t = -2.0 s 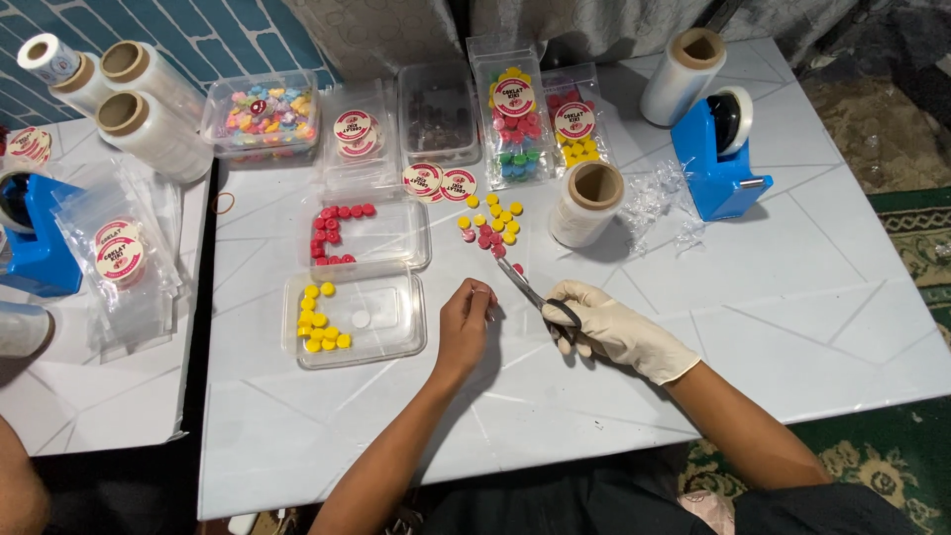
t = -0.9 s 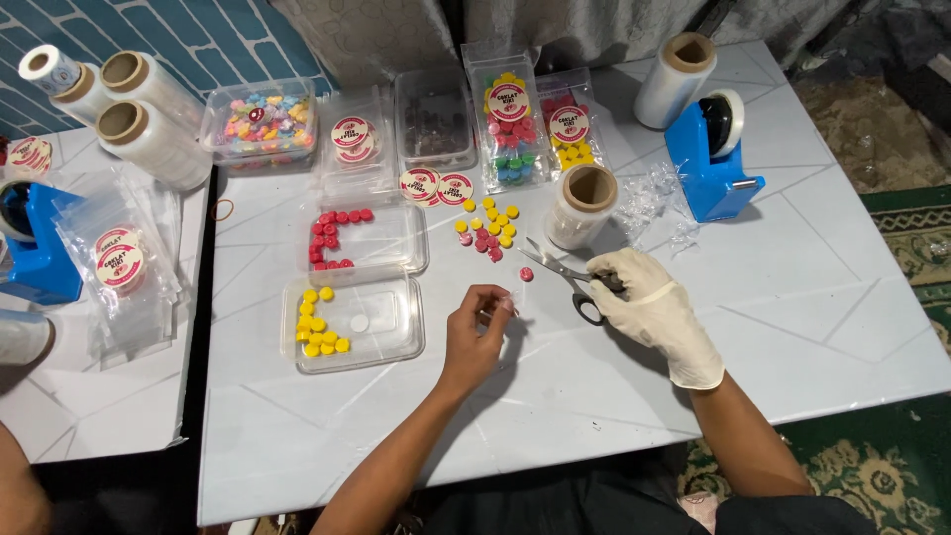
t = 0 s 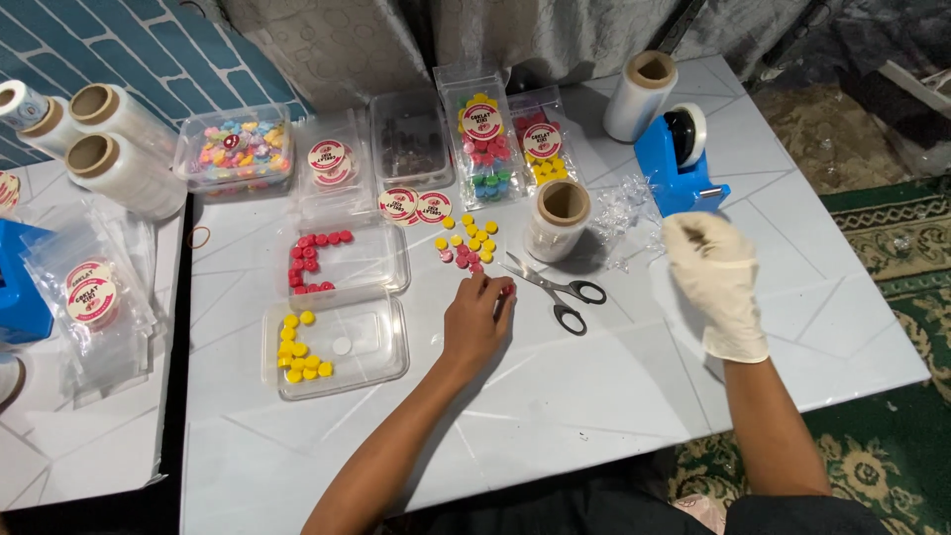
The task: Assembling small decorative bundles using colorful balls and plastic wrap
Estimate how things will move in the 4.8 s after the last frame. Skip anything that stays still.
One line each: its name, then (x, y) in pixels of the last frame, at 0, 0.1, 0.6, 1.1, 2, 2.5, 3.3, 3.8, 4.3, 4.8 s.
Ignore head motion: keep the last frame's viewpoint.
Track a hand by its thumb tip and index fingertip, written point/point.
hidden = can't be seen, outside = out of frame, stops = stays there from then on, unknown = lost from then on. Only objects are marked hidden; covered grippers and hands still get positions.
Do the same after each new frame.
small wrapped red ball: (507, 288) (505, 291) (506, 309) (506, 309) (500, 302) (492, 295) (496, 303) (494, 303) (492, 302) (503, 306)
left hand: (510, 297)/(508, 284) (509, 296)/(509, 284) (508, 316)/(508, 305) (510, 317)/(508, 306) (502, 311)/(499, 295) (489, 303)/(489, 286) (498, 306)/(497, 287) (503, 312)/(497, 290) (499, 308)/(486, 288) (500, 310)/(501, 298)
right hand: (656, 227)/(657, 225) (715, 194)/(709, 210) (712, 176)/(722, 187) (728, 180)/(726, 185) (699, 215)/(697, 216) (511, 291)/(505, 288) (499, 293)/(496, 295) (498, 291)/(496, 293) (499, 296)/(508, 298) (510, 285)/(510, 275)

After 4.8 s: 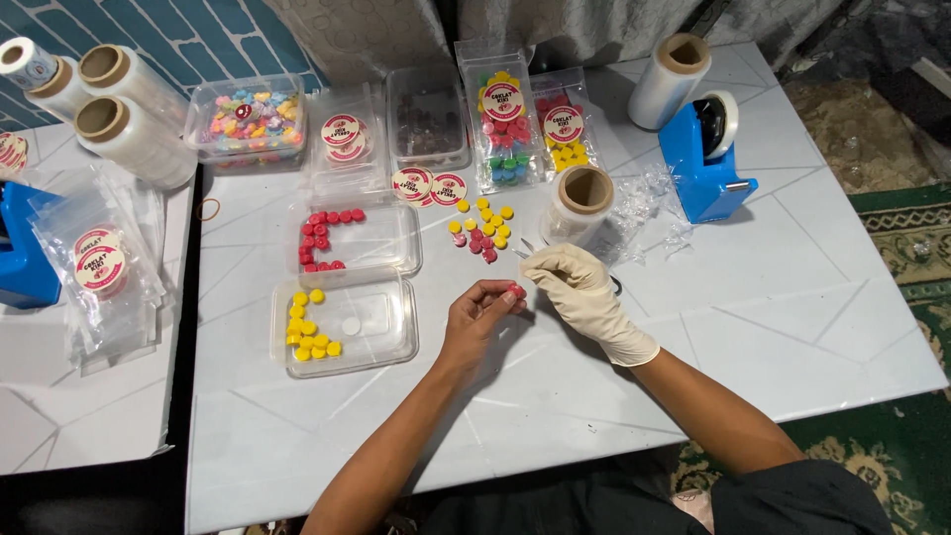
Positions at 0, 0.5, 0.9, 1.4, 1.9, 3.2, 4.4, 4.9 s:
roll of clear plastic wrap: (576, 207) (576, 207) (576, 207) (576, 207) (576, 207) (562, 261) (541, 295) (562, 277)
small wrapped red ball: (517, 293) (521, 294) (517, 292) (510, 291) hidden (452, 255) stops
left hand: (513, 296)/(514, 285) (524, 302)/(519, 288) (518, 299)/(517, 279) (507, 294)/(507, 281) (464, 282)/(471, 276) (518, 296)/(513, 281) (492, 283)/(500, 289) (462, 274)/(471, 283)
right hand: (526, 271)/(526, 261) (524, 290)/(527, 255) (521, 287)/(523, 257) (532, 267)/(543, 240) (577, 235)/(578, 234) (524, 267)/(562, 229) (512, 295)/(536, 257) (535, 264)/(560, 218)

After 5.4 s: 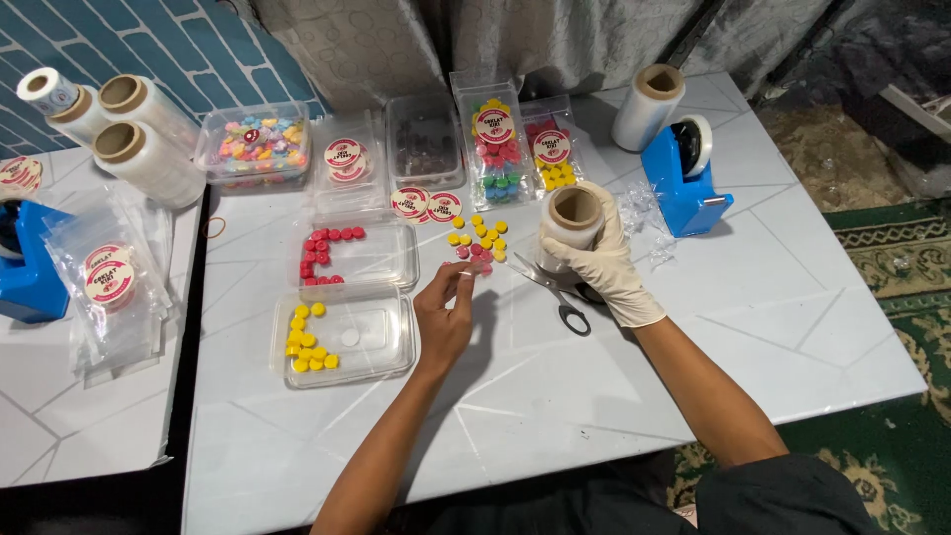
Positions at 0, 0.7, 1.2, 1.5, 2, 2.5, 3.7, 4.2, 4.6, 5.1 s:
black-handled scissors: (559, 293) (555, 288) (563, 303) (563, 319) (584, 314) (575, 305) (575, 306) (572, 306) (556, 291) (558, 273)
piece of clear plastic film: hidden hidden hidden hidden hidden hidden hidden hidden (497, 293) (471, 299)
left hand: (468, 269)/(477, 268) (463, 275)/(470, 274) (463, 276)/(471, 275) (463, 275)/(472, 275) (466, 274)/(474, 275) (465, 277)/(474, 278) (457, 277)/(463, 277) (454, 278)/(459, 280) stops
right hand: (542, 244)/(578, 185) (566, 309)/(575, 283) (594, 329)/(572, 280) (594, 330)/(570, 294) (577, 322)/(577, 306) (570, 317)/(567, 309) (574, 329)/(570, 305) (577, 339)/(576, 299) (559, 317)/(557, 291) (552, 311)/(565, 267)

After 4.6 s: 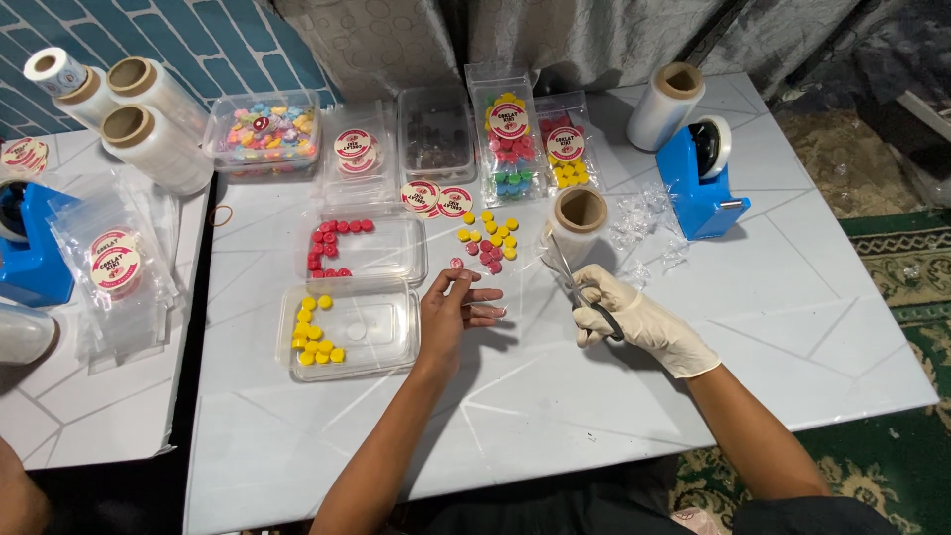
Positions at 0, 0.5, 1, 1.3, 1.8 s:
black-handled scissors: (578, 291) (581, 275) (569, 390) (552, 382) (544, 367)
piece of clear plastic film: (510, 290) (483, 295) (491, 309) (490, 311) (503, 309)
left hand: (466, 274)/(473, 278) (464, 277)/(469, 283) (473, 290)/(476, 298) stops
right hand: (572, 317)/(569, 290) (564, 310)/(578, 266) (558, 388)/(565, 402) (539, 374)/(554, 395) (528, 380)/(548, 363)

